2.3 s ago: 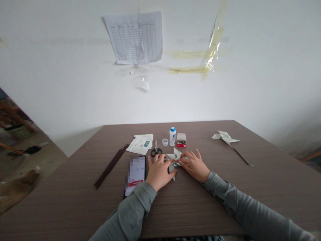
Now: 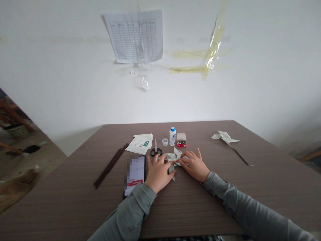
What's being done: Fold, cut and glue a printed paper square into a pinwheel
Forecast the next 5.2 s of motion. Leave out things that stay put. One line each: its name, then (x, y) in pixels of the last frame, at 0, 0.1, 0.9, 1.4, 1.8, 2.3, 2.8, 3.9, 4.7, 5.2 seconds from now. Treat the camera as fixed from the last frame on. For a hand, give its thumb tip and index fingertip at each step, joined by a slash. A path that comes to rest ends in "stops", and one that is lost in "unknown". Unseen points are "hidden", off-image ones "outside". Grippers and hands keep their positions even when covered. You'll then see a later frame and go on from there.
left hand: (172, 172)/(175, 162) (172, 172)/(175, 162) (172, 172)/(176, 161) (173, 171)/(175, 161) (173, 171)/(175, 161) (173, 171)/(175, 160) (173, 171)/(174, 160) (167, 170)/(174, 160) (164, 167)/(172, 160) (165, 167)/(169, 161)
right hand: (180, 161)/(176, 164) (180, 161)/(176, 164) (179, 161)/(176, 164) (179, 161)/(176, 164) (179, 160)/(176, 163) (179, 161)/(176, 164) (179, 160)/(175, 163) (184, 158)/(178, 156) (189, 162)/(182, 160) (186, 164)/(185, 166)

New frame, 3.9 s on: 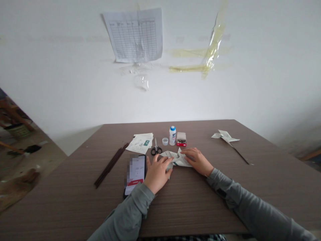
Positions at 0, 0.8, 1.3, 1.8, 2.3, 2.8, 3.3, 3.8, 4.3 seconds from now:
left hand: (167, 169)/(174, 159) (164, 166)/(171, 159) (164, 166)/(168, 160) (165, 166)/(170, 159) (165, 165)/(169, 159) (165, 166)/(168, 159) (164, 166)/(168, 157) (161, 165)/(165, 157) (162, 166)/(165, 158)
right hand: (184, 157)/(178, 155) (189, 160)/(182, 159) (186, 163)/(184, 165) (184, 163)/(180, 160) (183, 163)/(179, 163) (184, 162)/(180, 163) (184, 157)/(179, 156) (179, 143)/(171, 140) (179, 141)/(167, 138)

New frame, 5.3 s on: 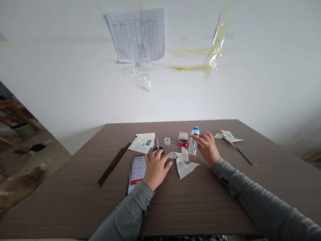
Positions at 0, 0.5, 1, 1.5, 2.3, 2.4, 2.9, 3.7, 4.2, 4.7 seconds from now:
white glue bottle with blue top: (194, 141) (194, 146) (189, 150) (187, 151) (188, 150) (187, 151) (188, 151) (198, 146) (198, 144) (195, 142)
left hand: (168, 162)/(171, 156) (177, 169)/(179, 160) (178, 172)/(179, 161) stops
right hand: (197, 142)/(187, 136) (186, 149)/(188, 149) (182, 154)/(187, 156) (180, 158)/(187, 159) (181, 157)/(187, 158) (181, 157)/(187, 159) (182, 157)/(187, 158) (188, 148)/(188, 142) (201, 147)/(193, 138) (198, 143)/(191, 139)

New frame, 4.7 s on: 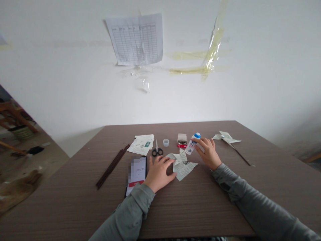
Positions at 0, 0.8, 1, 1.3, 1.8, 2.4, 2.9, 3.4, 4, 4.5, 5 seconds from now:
white glue bottle with blue top: (193, 144) (191, 145) (191, 145) (191, 145) (192, 141) (178, 133) (173, 137) stops
right hand: (195, 145)/(189, 140) (193, 144)/(194, 139) (189, 145)/(193, 137) (188, 146)/(190, 142) (189, 142)/(192, 140) (176, 135)/(178, 131) (172, 138)/(172, 133) (175, 139)/(174, 131) (181, 165)/(181, 166) (180, 174)/(180, 171) (182, 172)/(179, 170)

